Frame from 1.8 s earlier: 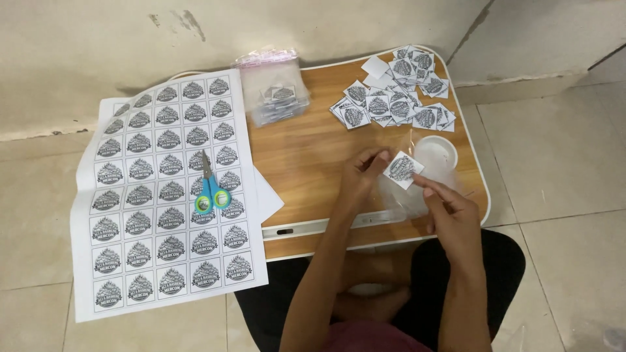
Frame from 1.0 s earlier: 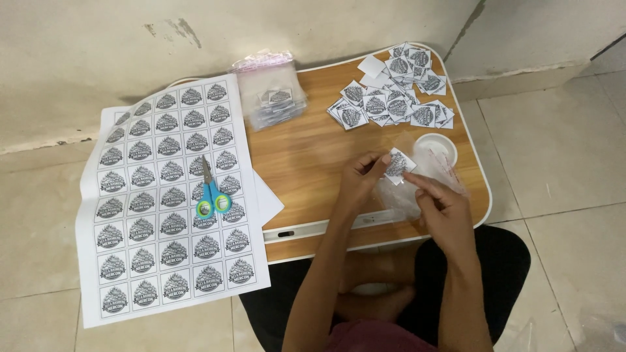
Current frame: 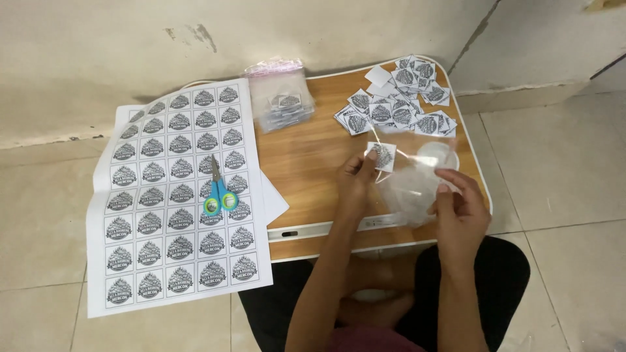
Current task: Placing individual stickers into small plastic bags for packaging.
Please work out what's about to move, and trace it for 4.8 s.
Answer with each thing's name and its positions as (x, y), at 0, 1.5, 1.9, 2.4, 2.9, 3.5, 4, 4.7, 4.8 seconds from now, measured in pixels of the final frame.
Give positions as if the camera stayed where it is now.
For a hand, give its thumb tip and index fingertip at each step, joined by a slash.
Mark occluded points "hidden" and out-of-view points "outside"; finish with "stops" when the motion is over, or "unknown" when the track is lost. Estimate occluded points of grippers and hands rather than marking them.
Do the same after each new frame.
clear plastic bag: (407, 166) (384, 188) (300, 101) (278, 88) (283, 81) (286, 96) stops
square logo sticker: (381, 156) (381, 201) (298, 102) (279, 95) (294, 99) (292, 105) stops
clear plastic bag: hidden hidden hidden hidden hidden (416, 193) (419, 194) (432, 196) (430, 200)
left hand: (374, 153)/(379, 160) (372, 198)/(366, 188) (281, 106)/(281, 107) (264, 92)/(265, 97) (291, 97)/(282, 92) (362, 198)/(352, 185) (362, 204)/(358, 187) (409, 208)/(375, 177) (407, 206)/(385, 179)
right hand: (445, 187)/(439, 174) (394, 201)/(395, 196) (422, 192)/(420, 182) (430, 191)/(429, 177) (431, 185)/(430, 174) (434, 196)/(457, 189) (445, 189)/(458, 189) (459, 191)/(475, 172) (454, 198)/(465, 173)

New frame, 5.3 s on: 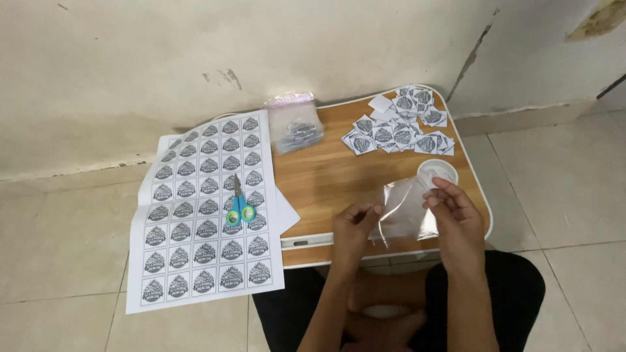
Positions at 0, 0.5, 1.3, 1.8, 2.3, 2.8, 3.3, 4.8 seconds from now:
clear plastic bag: (405, 208) (398, 210) (400, 209) (398, 210) (401, 217) (393, 220) (379, 207) (367, 202)
left hand: (382, 208)/(379, 209) (372, 205)/(371, 214) (391, 217)/(385, 214) (384, 213)/(387, 204) (394, 217)/(395, 204) (382, 214)/(385, 188) (349, 188)/(362, 178) (334, 189)/(340, 174)
right hand: (431, 198)/(435, 180) (420, 209)/(416, 204) (417, 203)/(429, 206) (411, 203)/(409, 206) (406, 206)/(396, 212) (406, 222)/(390, 206) (412, 188)/(406, 183) (401, 179)/(405, 178)

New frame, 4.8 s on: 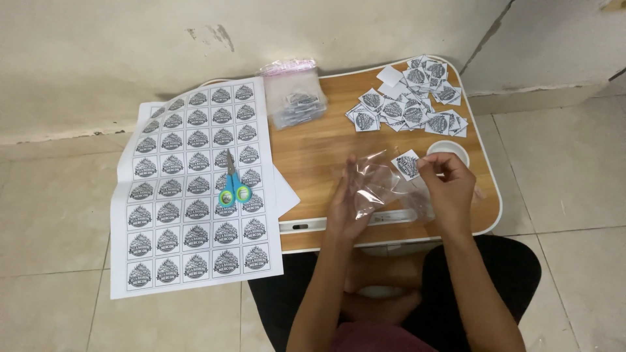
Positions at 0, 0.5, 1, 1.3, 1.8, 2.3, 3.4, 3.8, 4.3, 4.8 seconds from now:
clear plastic bag: (377, 186) (374, 184) (384, 187) (388, 190) (389, 193) (392, 191) (403, 181) (404, 180) (341, 151) (295, 77)
square logo sticker: (408, 164) (377, 187) (376, 192) (382, 189) (372, 190) (371, 190) (392, 211) (408, 204) (345, 177) (296, 89)
left hand: (342, 171)/(349, 155) (345, 170)/(349, 152) (345, 168)/(358, 155) (353, 170)/(368, 154) (341, 170)/(368, 154) (355, 170)/(370, 167) (392, 207)/(380, 191) (392, 210)/(387, 210) (326, 187)/(330, 192) (283, 89)/(285, 92)
right hand: (418, 163)/(423, 162) (392, 187)/(393, 184) (410, 182)/(400, 186) (413, 181)/(400, 188) (403, 196)/(390, 191) (403, 202)/(390, 192) (405, 217)/(401, 213) (422, 203)/(422, 199) (383, 217)/(381, 214) (358, 220)/(357, 208)

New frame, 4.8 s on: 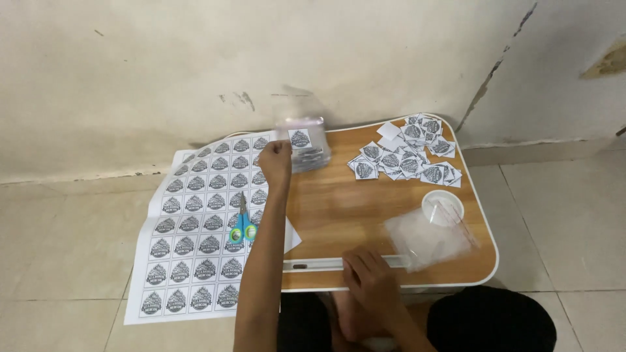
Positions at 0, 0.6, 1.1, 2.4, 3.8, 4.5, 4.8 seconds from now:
clear plastic bag: hidden hidden hidden (427, 230) (374, 202) (397, 205) (396, 214)
clear plastic bag: hidden hidden hidden hidden (390, 222) (374, 214) (374, 214)
left hand: (289, 139)/(290, 141) (301, 134)/(296, 131) (345, 178)/(340, 170) (384, 233)/(382, 226) (375, 222)/(373, 229) (416, 268)/(418, 228) (411, 253)/(412, 233)
right hand: (347, 259)/(346, 247) (368, 245)/(377, 230) (447, 234)/(475, 228) (455, 223)/(458, 212) (436, 235)/(451, 220) (422, 242)/(420, 230) (423, 238)/(422, 235)

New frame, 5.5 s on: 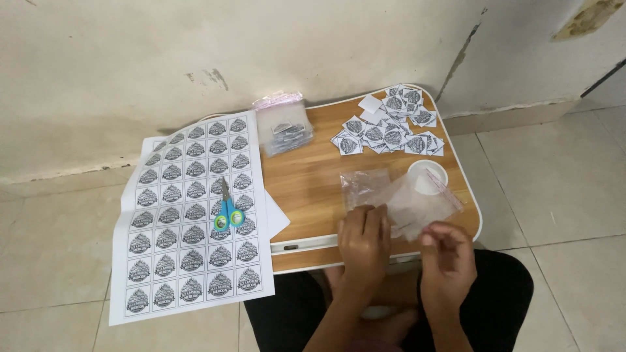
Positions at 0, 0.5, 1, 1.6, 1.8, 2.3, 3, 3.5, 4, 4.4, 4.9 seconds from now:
clear plastic bag: (399, 203) (390, 212) (385, 196) (407, 218) (419, 218) (393, 235) (360, 197) (358, 196) (356, 201) (356, 202) (354, 206)
square logo sticker: hidden hidden hidden hidden hidden hidden hidden (416, 147) (401, 203) (374, 221) (351, 206)
left hand: (385, 217)/(384, 206) (391, 225)/(392, 213) (400, 228)/(401, 208) (426, 248)/(425, 238) (405, 247)/(388, 219) (374, 220)/(372, 189) (336, 184)/(342, 168) (337, 184)/(341, 169) (332, 185)/(337, 171) (329, 187)/(333, 171) (337, 190)/(344, 169)
right hand: (425, 240)/(432, 230) (409, 244)/(403, 216) (424, 234)/(406, 214) (438, 227)/(411, 188) (446, 228)/(423, 188) (416, 225)/(381, 207) (420, 147)/(414, 137) (408, 150)/(415, 138) (413, 200)/(411, 190) (392, 233)/(386, 221) (378, 228)/(364, 211)

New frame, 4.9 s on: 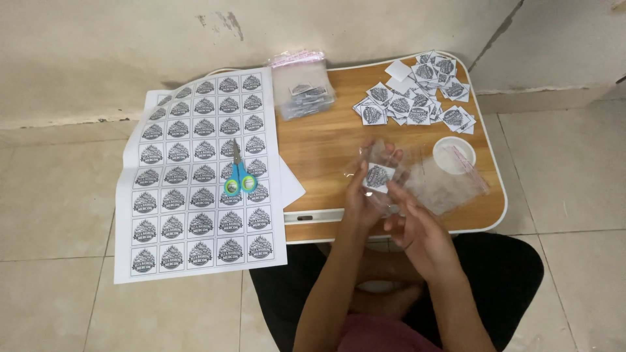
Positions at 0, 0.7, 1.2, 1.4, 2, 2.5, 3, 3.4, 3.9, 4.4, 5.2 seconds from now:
clear plastic bag: (381, 178) (398, 176) (407, 189) (411, 191) (417, 194) (415, 171) (451, 179) (456, 178) (400, 181) (296, 64) (306, 77)
square logo sticker: (378, 177) (391, 165) (401, 176) (402, 178) (405, 183) (391, 170) (423, 192) (424, 200) (396, 210) (295, 72) (306, 85)
left hand: (363, 160)/(370, 137) (378, 162)/(377, 150) (385, 163)/(389, 167) (385, 169)/(390, 168) (391, 183)/(393, 181) (379, 181)/(382, 180) (408, 188)/(408, 177) (375, 179)/(381, 179) (385, 202)/(384, 201) (282, 65)/(284, 76) (291, 201)/(283, 187)
right hand: (410, 202)/(392, 183) (415, 198)/(396, 177) (428, 214)/(406, 191) (430, 214)/(407, 192) (427, 213)/(409, 197) (436, 214)/(452, 191) (436, 208)/(427, 207) (440, 211)/(435, 206) (416, 222)/(421, 195) (475, 225)/(479, 210) (447, 254)/(448, 247)

